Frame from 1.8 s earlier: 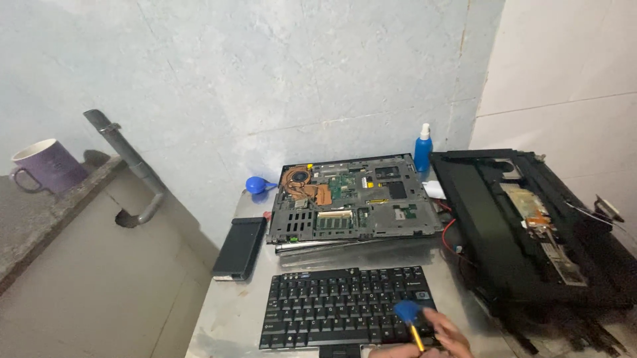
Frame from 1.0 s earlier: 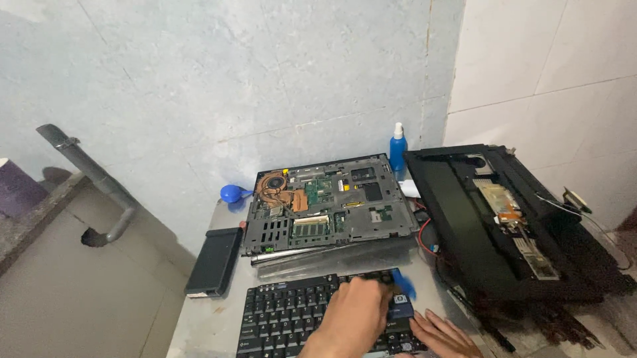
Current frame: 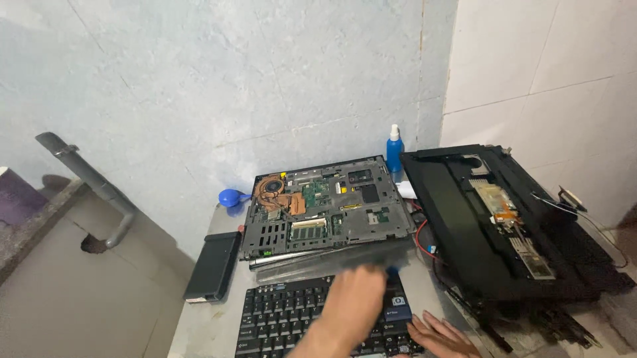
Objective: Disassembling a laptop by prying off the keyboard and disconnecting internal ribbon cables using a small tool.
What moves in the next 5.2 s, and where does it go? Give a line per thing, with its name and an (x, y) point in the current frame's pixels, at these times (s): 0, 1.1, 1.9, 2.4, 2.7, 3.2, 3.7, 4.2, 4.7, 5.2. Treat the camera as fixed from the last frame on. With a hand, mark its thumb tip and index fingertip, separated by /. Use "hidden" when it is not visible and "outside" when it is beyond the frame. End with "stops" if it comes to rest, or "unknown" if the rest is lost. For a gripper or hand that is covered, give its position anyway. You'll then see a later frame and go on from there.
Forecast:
blue-bristled cleaning brush: (390, 275) (375, 280) (360, 265) (380, 356) (367, 294) (384, 309) (388, 310) (393, 269) (414, 353) (382, 316)
left hand: (363, 286)/(380, 280) (355, 300)/(367, 302) (342, 276)/(357, 276) outside (362, 280)/(358, 287) (360, 334)/(368, 333) (393, 294)/(375, 299) (367, 281)/(376, 281) (412, 346)/outside (372, 306)/(368, 320)
right hand: outside/(403, 324) outside/(399, 324) outside/(400, 321) (402, 355)/(403, 323) outside/(401, 322) (403, 356)/(399, 321) outside/(400, 321) outside/(405, 324) (401, 349)/(409, 300) (404, 357)/(414, 297)

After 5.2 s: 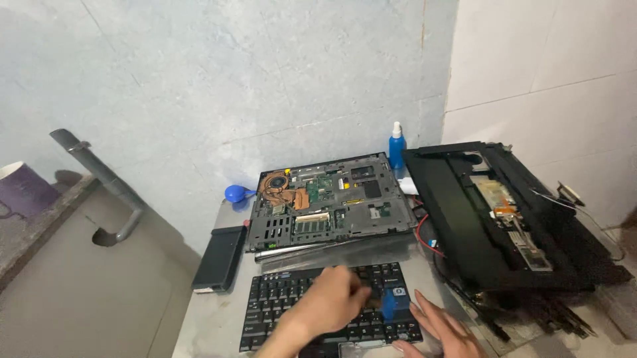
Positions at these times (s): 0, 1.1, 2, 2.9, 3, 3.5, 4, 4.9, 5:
blue-bristled cleaning brush: (379, 302) (409, 319) hidden (244, 337) (244, 328) (270, 298) (346, 309) (274, 287) (269, 302)
black laptop keyboard: (328, 307) (328, 307) (328, 307) (326, 302) (326, 301) (342, 300) stops
left hand: (370, 293)/(366, 306) (408, 314)/(398, 318) (396, 344)/outside (243, 330)/(239, 340) (247, 319)/(245, 326) (269, 312)/(272, 301) (337, 297)/(345, 311) (270, 291)/(269, 292) (264, 303)/(266, 303)
right hand: (401, 344)/(411, 287) (407, 347)/(414, 301) (407, 344)/(404, 298) (399, 346)/(396, 313) (398, 345)/(397, 311) (416, 334)/(415, 298) (363, 334)/(364, 300) stops

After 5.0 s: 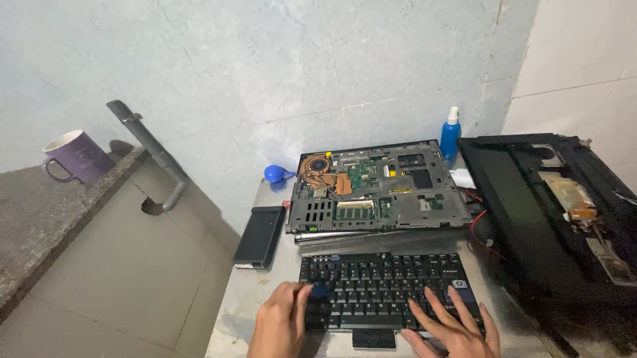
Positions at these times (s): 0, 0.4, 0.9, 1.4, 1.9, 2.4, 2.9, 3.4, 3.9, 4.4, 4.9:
blue-bristled cleaning brush: (313, 291) (308, 292) (299, 272) (307, 339) (324, 277) (360, 280) (374, 264) (345, 270) (353, 261) (442, 259) (426, 252)
left hand: (308, 291)/(310, 291) (299, 260)/(302, 279) (289, 279)/(298, 279) (295, 308)/(303, 333) (319, 272)/(322, 272) (341, 249)/(350, 269) (369, 253)/(367, 257) (328, 241)/(339, 261) (343, 245)/(342, 248) (424, 231)/(430, 252) (333, 261)/(335, 266)
right hand: (405, 332)/(411, 297) (409, 333)/(411, 299) (405, 331)/(406, 301) (405, 330)/(406, 300) (404, 334)/(404, 300) (407, 329)/(407, 299) (406, 332)/(408, 301) (407, 334)/(408, 303) (405, 331)/(405, 303) (420, 344)/(415, 311) (401, 332)/(407, 302)

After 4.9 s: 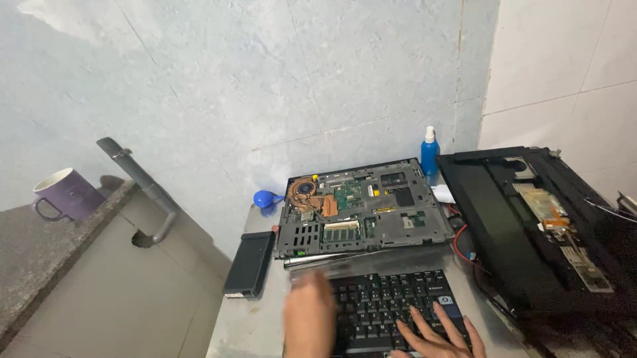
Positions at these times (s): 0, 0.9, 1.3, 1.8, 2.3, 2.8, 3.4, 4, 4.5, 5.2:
blue-bristled cleaning brush: (406, 269) (381, 259) (472, 273) (321, 287) (371, 295) (379, 314) (370, 316) (413, 288) (409, 273) (418, 267)
left hand: (318, 284)/(321, 288) (363, 260)/(373, 264) (464, 254)/(468, 277) (302, 260)/(313, 269) (386, 285)/(378, 295) (399, 338)/(394, 323) (365, 351)/(372, 316) (325, 340)/(326, 314) (330, 344)/(327, 315) (314, 352)/(325, 313)
right hand: (390, 352)/(395, 321) (394, 350)/(398, 320) (418, 346)/(417, 356) (391, 355)/(394, 321) (397, 351)/(400, 319) (404, 348)/(399, 308) (384, 338)/(371, 310) (420, 273)/(424, 294) (407, 255)/(415, 273) (417, 257)/(428, 274)

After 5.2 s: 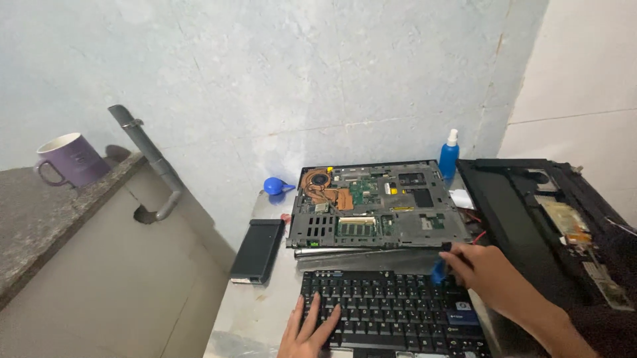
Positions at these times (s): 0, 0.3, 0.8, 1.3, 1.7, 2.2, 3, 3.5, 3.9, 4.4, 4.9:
blue-bristled cleaning brush: (443, 268) (439, 265) (447, 269) (449, 274) (459, 266) (460, 273) (449, 291) (447, 298) (449, 297) (440, 290) (438, 304)
left hand: (325, 344)/(340, 307) (319, 347)/(340, 309) (324, 346)/(341, 306) (323, 345)/(341, 306) (324, 346)/(341, 307) (319, 348)/(340, 307) (320, 343)/(340, 306) (347, 346)/(340, 306) (355, 357)/(340, 305) (327, 342)/(341, 306) outside/(341, 304)
right hand: (443, 259)/(452, 277) (438, 258)/(445, 270) (446, 261)/(449, 270) (446, 264)/(452, 275) (457, 260)/(464, 277) (457, 261)/(467, 286) (449, 274)/(452, 294) (442, 282)/(455, 301) (440, 283)/(447, 294) (435, 276)/(447, 296) (424, 291)/(456, 309)

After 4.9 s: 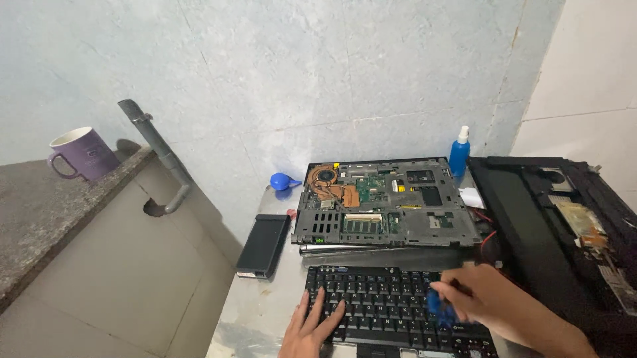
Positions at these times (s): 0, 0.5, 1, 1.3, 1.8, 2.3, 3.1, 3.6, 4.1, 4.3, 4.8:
blue-bristled cleaning brush: (444, 303) (443, 308) (431, 295) (426, 313) (410, 297) (406, 322) (385, 294) (458, 287) (405, 280) (383, 277) (326, 270)
left hand: (361, 357)/(345, 300) (360, 350)/(345, 299) (361, 355)/(346, 299) (359, 351)/(346, 299) (357, 348)/(344, 300) (363, 355)/(345, 298) (352, 342)/(344, 297) (359, 355)/(343, 297) (330, 336)/(344, 299) (332, 330)/(344, 298) (338, 323)/(337, 301)
right hand: (430, 290)/(463, 308) (435, 288)/(459, 311) (430, 279)/(441, 301) (423, 291)/(437, 315) (412, 285)/(417, 303) (401, 290)/(408, 317) (398, 281)/(397, 292) (460, 263)/(468, 274) (474, 256)/(468, 264) (412, 252)/(427, 272) (320, 253)/(328, 271)

